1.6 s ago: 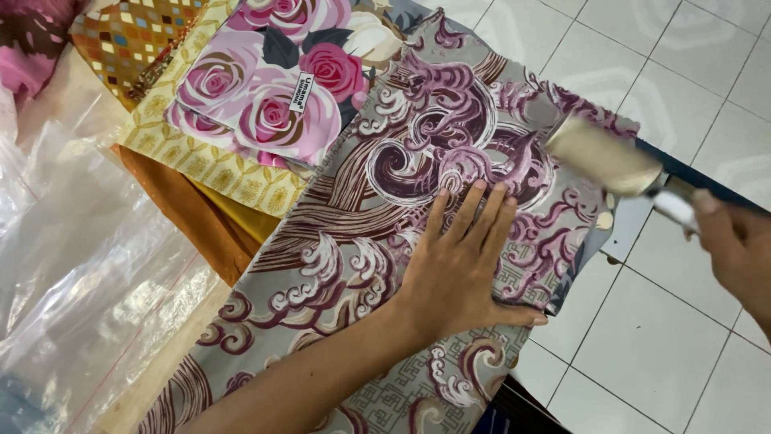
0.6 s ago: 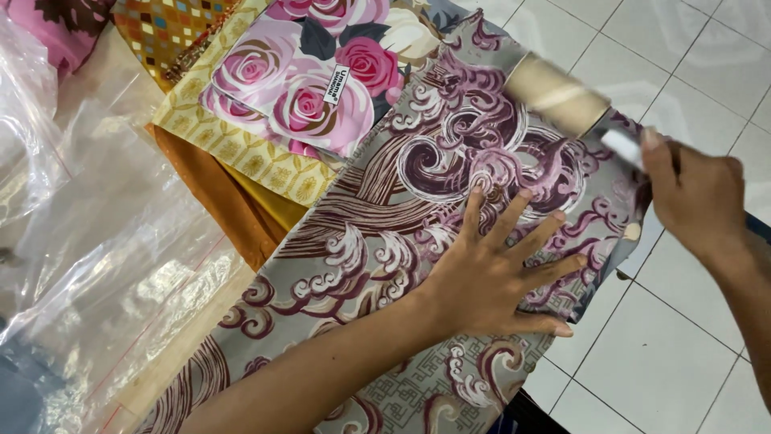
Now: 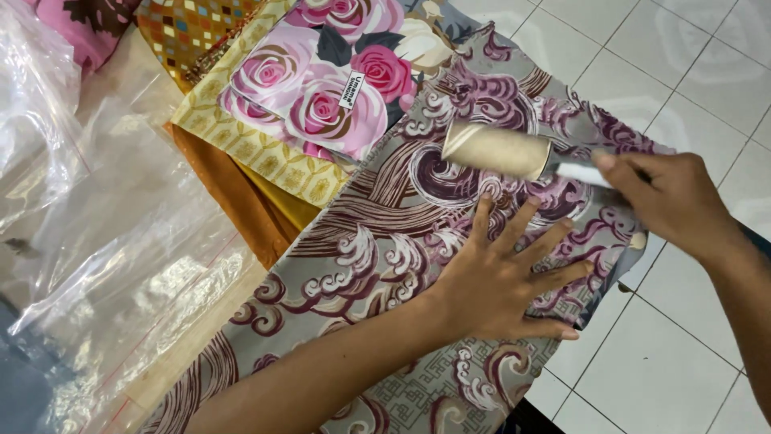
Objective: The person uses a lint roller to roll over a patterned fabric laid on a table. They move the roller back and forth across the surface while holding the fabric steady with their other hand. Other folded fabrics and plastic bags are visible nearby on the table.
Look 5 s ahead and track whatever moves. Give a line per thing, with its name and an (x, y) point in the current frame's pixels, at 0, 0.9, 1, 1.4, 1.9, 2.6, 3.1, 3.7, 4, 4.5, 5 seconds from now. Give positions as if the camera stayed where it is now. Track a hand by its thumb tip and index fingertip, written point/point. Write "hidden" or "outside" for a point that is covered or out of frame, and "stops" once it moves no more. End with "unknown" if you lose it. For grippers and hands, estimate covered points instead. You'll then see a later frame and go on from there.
lint roller with beige roll and white-grey handle: (516, 156) (523, 196) (519, 188) (557, 86) (522, 136) (569, 118) (474, 94) (548, 123) (510, 120) (492, 24) (559, 55)
left hand: (577, 345)/(593, 262) (572, 325)/(583, 246) (573, 324)/(579, 249) (575, 325)/(581, 250) (574, 323)/(582, 248) (574, 324)/(585, 244) (571, 319)/(579, 249) stops
right hand: (602, 159)/(604, 193) (614, 223)/(615, 196) (607, 220)/(607, 191) (616, 128)/(628, 125) (604, 154)/(602, 145) (639, 72)/(631, 109) (533, 42)/(553, 67) (558, 57)/(574, 68) (540, 56)/(547, 70) (559, 4)/(562, 9) (615, 61)/(619, 63)

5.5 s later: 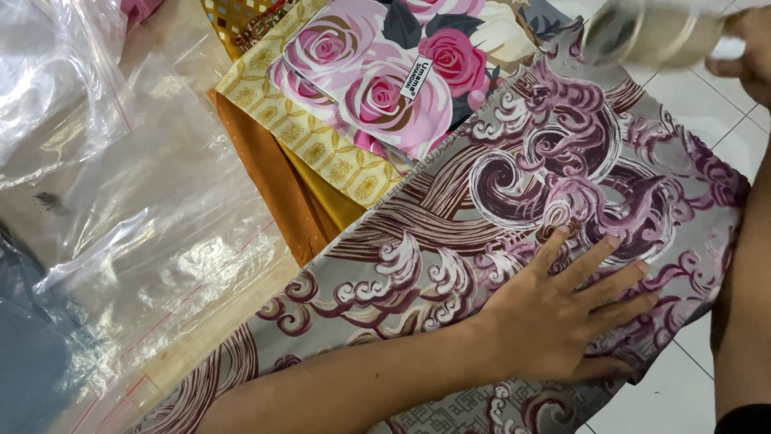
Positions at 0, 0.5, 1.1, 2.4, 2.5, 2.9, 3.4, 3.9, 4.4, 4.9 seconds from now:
lint roller with beige roll and white-grey handle: (670, 34) outside (544, 166) (525, 96) (513, 71) (572, 142) (527, 80) (539, 169) (537, 140) (494, 92)
right hand: (695, 63)/(694, 32) (725, 27)/outside (597, 88)/(595, 106) (592, 43)/(592, 69) (603, 36)/(609, 59) (615, 82)/(621, 90) (593, 27)/(606, 54) (609, 145)/(585, 123) (607, 111)/(591, 100) (565, 89)/(565, 66)

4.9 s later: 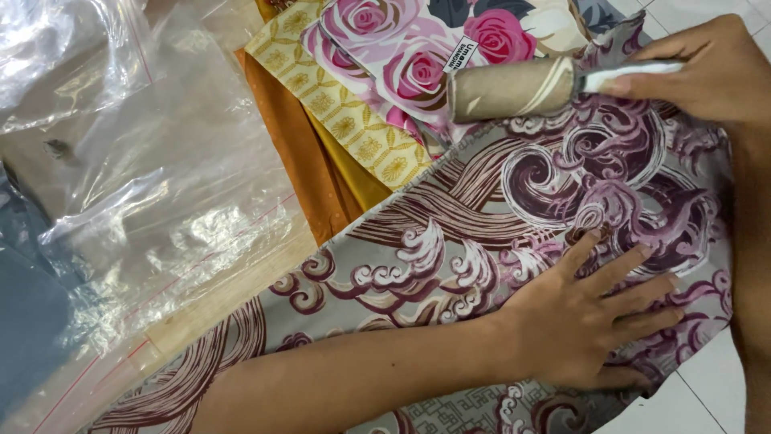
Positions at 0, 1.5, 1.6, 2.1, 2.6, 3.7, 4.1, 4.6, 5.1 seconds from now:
lint roller with beige roll and white-grey handle: (535, 87) (544, 111) (544, 88) (539, 88) (535, 106) (609, 52) (575, 168) (611, 345) (567, 241)
left hand: (644, 385)/(683, 315) (641, 384)/(681, 316) (645, 385)/(683, 313) (645, 386)/(684, 313) (644, 384)/(681, 314) (612, 232)/(632, 242) (473, 84)/(506, 123) (503, 102)/(518, 131) (504, 98)/(517, 129)
right hand: (612, 90)/(615, 67) (623, 104)/(621, 90) (624, 84)/(628, 67) (619, 88)/(618, 72) (617, 102)/(612, 91) (711, 24)/(718, 51) (653, 121)/(670, 168) (654, 268)/(673, 292) (663, 206)/(661, 226)

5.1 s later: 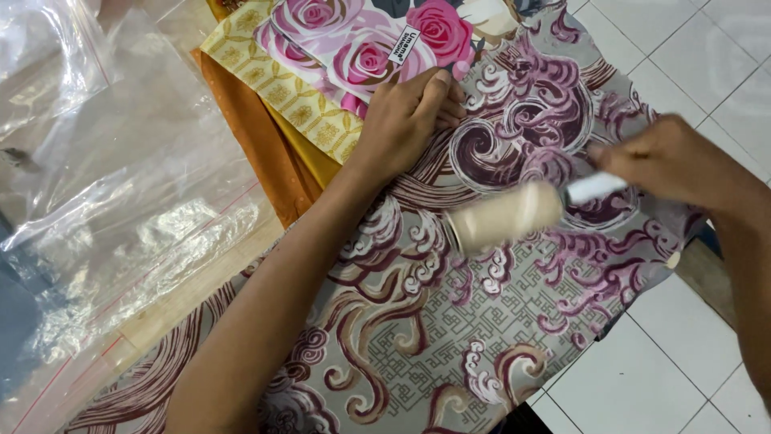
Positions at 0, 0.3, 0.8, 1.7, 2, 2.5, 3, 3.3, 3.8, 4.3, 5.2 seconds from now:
lint roller with beige roll and white-grey handle: (524, 209) (588, 292) (537, 209) (583, 257) (559, 244) (562, 196) (591, 253) (534, 274) (516, 240) (548, 306) (494, 279)
left hand: (444, 72)/(462, 103) (444, 74)/(462, 102) (446, 78)/(464, 104) (455, 84)/(465, 103) (455, 85)/(463, 109) (459, 85)/(463, 104) (458, 86)/(465, 102) (458, 86)/(466, 102) (460, 88)/(462, 101) (468, 92)/(458, 106) (476, 122)/(479, 118)
right hand: (601, 165)/(604, 185) (633, 205)/(622, 210) (600, 164)/(642, 182) (645, 176)/(667, 209) (610, 187)/(642, 212) (639, 158)/(662, 187) (672, 172)/(694, 210) (589, 209)/(628, 238) (576, 182)/(596, 220) (586, 237)/(600, 251) (541, 224)/(598, 253)

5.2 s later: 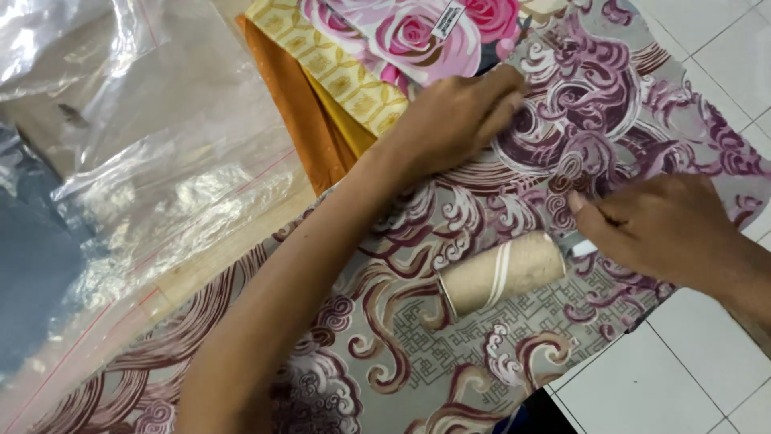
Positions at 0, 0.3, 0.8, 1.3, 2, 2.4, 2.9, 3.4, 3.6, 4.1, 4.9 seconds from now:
lint roller with beige roll and white-grey handle: (522, 265) (560, 341) (565, 347) (568, 237) (506, 214) (432, 120) (409, 127) (404, 142) (450, 154) (509, 271) (550, 346)
left hand: (522, 99)/(523, 97) (519, 148)/(533, 88) (527, 165)/(518, 66) outside/(534, 386) outside/(536, 387) outside/(536, 391) (490, 426)/(535, 387) (492, 412)/(537, 384) (477, 418)/(476, 407) (335, 211)/(369, 200) (360, 226)/(379, 207)
right hand: (576, 211)/(633, 245) (590, 267)/(610, 275) (594, 277)/(615, 270) (607, 178)/(633, 194) (519, 157)/(576, 167) (490, 65)/(536, 108) (472, 75)/(516, 116) (465, 87)/(508, 131) (506, 89)/(561, 143) (571, 225)/(621, 259) (592, 276)/(644, 301)

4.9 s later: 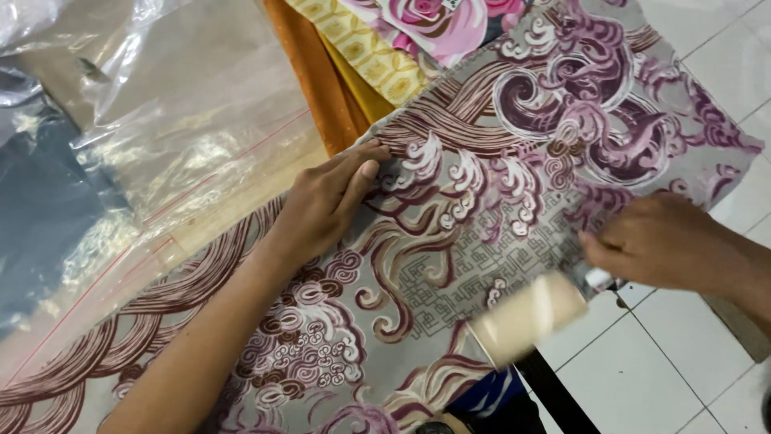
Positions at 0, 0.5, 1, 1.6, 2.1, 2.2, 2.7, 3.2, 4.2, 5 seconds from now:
lint roller with beige roll and white-grey handle: (543, 309) (564, 238) (590, 204) (592, 216) (559, 287) (545, 269) (519, 193) (476, 156) (439, 148) (459, 192)
left hand: (371, 169)/(388, 159) (378, 172)/(392, 155) (381, 171)/(395, 156) (381, 172)/(394, 155) (380, 177)/(393, 158) (399, 226)/(406, 214) (362, 305)/(323, 228) (365, 307)/(309, 223) (294, 245)/(231, 204) (255, 233)/(244, 232)
right hand: (585, 241)/(632, 264) (629, 198)/(664, 233) (653, 166)/(675, 207) (645, 172)/(676, 221) (583, 220)/(658, 215) (572, 205)/(638, 199) (545, 138)/(582, 161) (502, 95)/(528, 119) (466, 82)/(506, 107) (478, 133)/(493, 143)

